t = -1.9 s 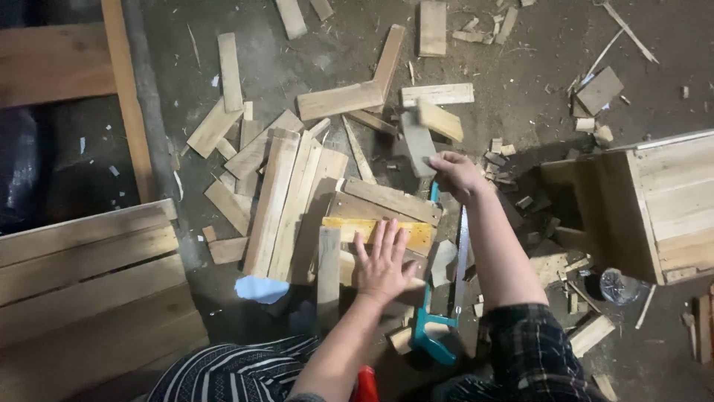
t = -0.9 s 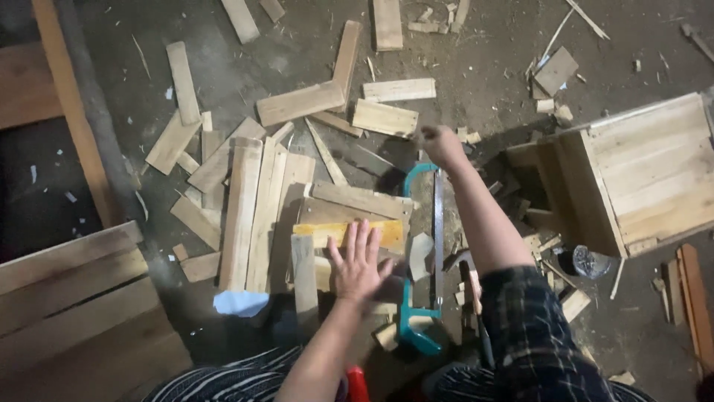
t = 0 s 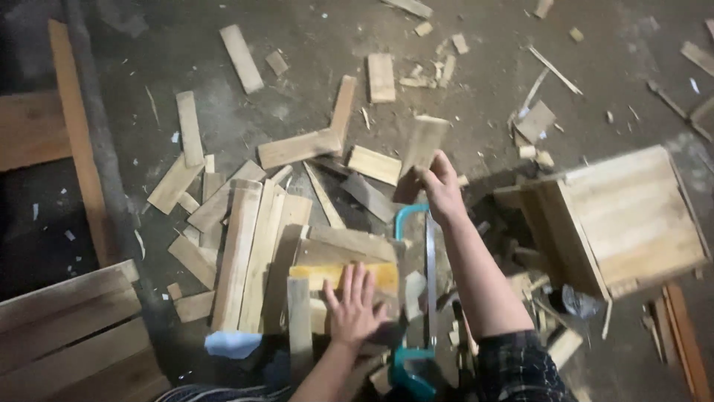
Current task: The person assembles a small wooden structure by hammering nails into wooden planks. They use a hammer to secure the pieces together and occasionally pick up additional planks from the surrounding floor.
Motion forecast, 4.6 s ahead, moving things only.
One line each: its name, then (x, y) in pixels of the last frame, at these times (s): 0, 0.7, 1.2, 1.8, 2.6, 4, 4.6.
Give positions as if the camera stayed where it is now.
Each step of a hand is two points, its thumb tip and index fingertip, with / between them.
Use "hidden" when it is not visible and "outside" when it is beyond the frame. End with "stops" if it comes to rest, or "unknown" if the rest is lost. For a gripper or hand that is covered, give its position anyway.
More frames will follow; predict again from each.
short pale wooden plank: (421, 156) (434, 365) (407, 391) (429, 362) (394, 335) (404, 359) (424, 359)
L-shaped piece of yellow and gray planks: (343, 277) (341, 291) (328, 318) (345, 294) (340, 290) (344, 281) (344, 281)
left hand: (388, 306)/(370, 268) (389, 283)/(386, 276) (402, 309)/(395, 302) (353, 309)/(347, 276) (355, 301)/(361, 293) (386, 318)/(392, 300) (391, 320)/(397, 304)
right hand: (418, 169)/(422, 169) (435, 325)/(437, 321) (384, 369)/(424, 325) (408, 346)/(435, 317) (376, 330)/(409, 304) (472, 318)/(487, 314) (547, 335)/(555, 335)

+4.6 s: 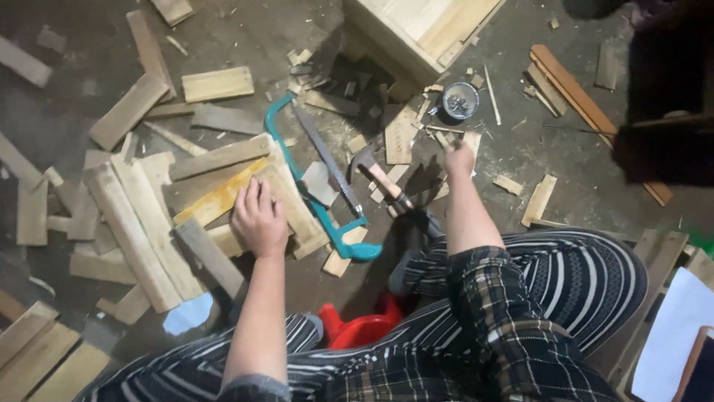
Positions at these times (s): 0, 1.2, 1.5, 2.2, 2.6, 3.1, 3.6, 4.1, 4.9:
round tin of nails: (460, 102) (400, 137) stops
right hand: (447, 148)/(455, 145) (410, 148)/(409, 151) (413, 150)/(414, 144) (394, 139)/(396, 136) (391, 142)/(394, 138) (407, 127)/(410, 126) (424, 124)/(429, 122) (394, 137)/(398, 128) (277, 185)/(274, 183)

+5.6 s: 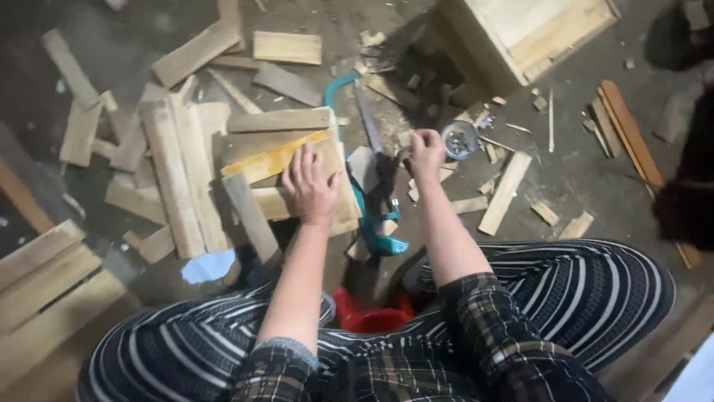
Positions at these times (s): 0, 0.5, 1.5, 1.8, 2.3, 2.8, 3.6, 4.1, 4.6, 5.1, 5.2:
small metal nail: hidden hidden (440, 132) (393, 136) (332, 156) (331, 156) (320, 148) (319, 153) (314, 145) stops
left hand: (338, 174)/(320, 154) (342, 169)/(322, 152) (338, 172)/(322, 152) (336, 175)/(319, 155) (337, 172)/(314, 158) (333, 176)/(314, 152) (333, 172)/(315, 149) (321, 164)/(311, 149) (313, 161)/(304, 148) (321, 152)/(316, 141) (320, 150)/(317, 142)
right hand: (416, 132)/(418, 132) (467, 156)/(469, 155) (443, 120)/(450, 114) (393, 128)/(399, 121) (334, 156)/(332, 150) (331, 154)/(331, 150) (321, 148)/(325, 144) (323, 150)/(327, 147) (314, 145)/(317, 142) (319, 142)/(322, 140) (319, 141)/(323, 140)

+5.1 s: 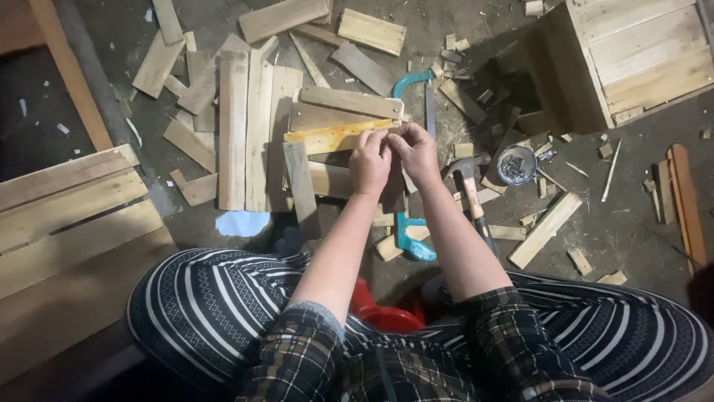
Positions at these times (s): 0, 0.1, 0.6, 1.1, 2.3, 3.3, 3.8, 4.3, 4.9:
claw hammer with black grip: (474, 205) (474, 205) (474, 205) (475, 203) (424, 176) (428, 176) (415, 171) (438, 157) (418, 177)
left hand: (387, 145)/(386, 133) (386, 142)/(387, 134) (386, 137)/(385, 136) (385, 135)/(382, 137) (384, 135)/(384, 134) (404, 172)/(377, 139) stops
right hand: (389, 135)/(392, 133) (390, 133)/(393, 133) (408, 134)/(413, 128) (469, 205)/(480, 193) (416, 178)/(421, 146) (414, 180)/(422, 149) (410, 181)/(408, 156) (425, 171)/(437, 137) (409, 183)/(416, 149)

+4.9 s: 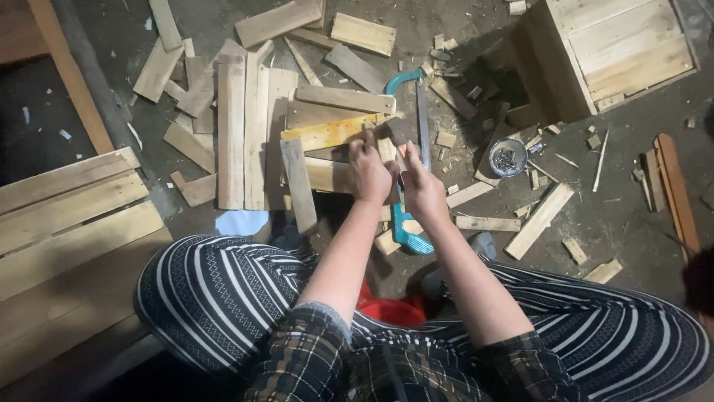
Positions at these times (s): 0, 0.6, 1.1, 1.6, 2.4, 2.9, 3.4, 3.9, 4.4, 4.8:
claw hammer with black grip: (409, 168) (408, 163) (411, 162) (410, 162) (412, 163) (412, 153) (406, 161) (415, 157) (415, 164) (420, 168)
left hand: (394, 165)/(368, 133) (367, 134)/(365, 127) (370, 133)/(365, 126) (370, 126)/(373, 125) (372, 130)/(373, 127) (374, 125)/(372, 128) (371, 122)/(365, 127) (372, 152)/(357, 139) (407, 187)/(394, 203) (392, 187)/(392, 201)

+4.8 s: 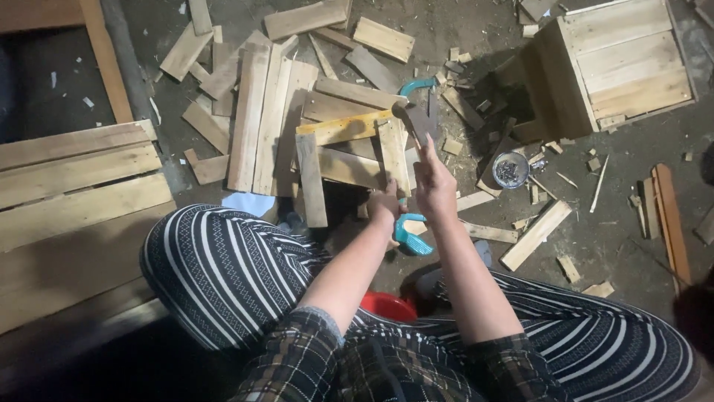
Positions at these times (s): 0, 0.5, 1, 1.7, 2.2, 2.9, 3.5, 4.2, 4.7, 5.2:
short pale wooden plank: (394, 157) (392, 158) (393, 157) (423, 156) (442, 164) (431, 159) (436, 152) (404, 169) (396, 190) (396, 190)
claw hammer with black grip: (427, 154) (420, 157) (424, 154) (457, 197) (455, 211) stops
left hand: (397, 180)/(395, 195) (395, 178)/(395, 200) (393, 178)/(396, 197) (418, 188)/(407, 201) (421, 196)/(410, 199) (419, 181)/(425, 177) (426, 177)/(427, 168) (410, 181)/(405, 170) (405, 146)/(399, 140) (197, 103)/(181, 93)
right hand: (415, 164)/(427, 135) (411, 168)/(409, 167) (415, 165)/(417, 161) (449, 194)/(461, 180) (465, 139)/(470, 151) (439, 146)/(441, 163) (453, 137)/(453, 154) (471, 135)/(466, 137) outside (473, 184)/(465, 178)

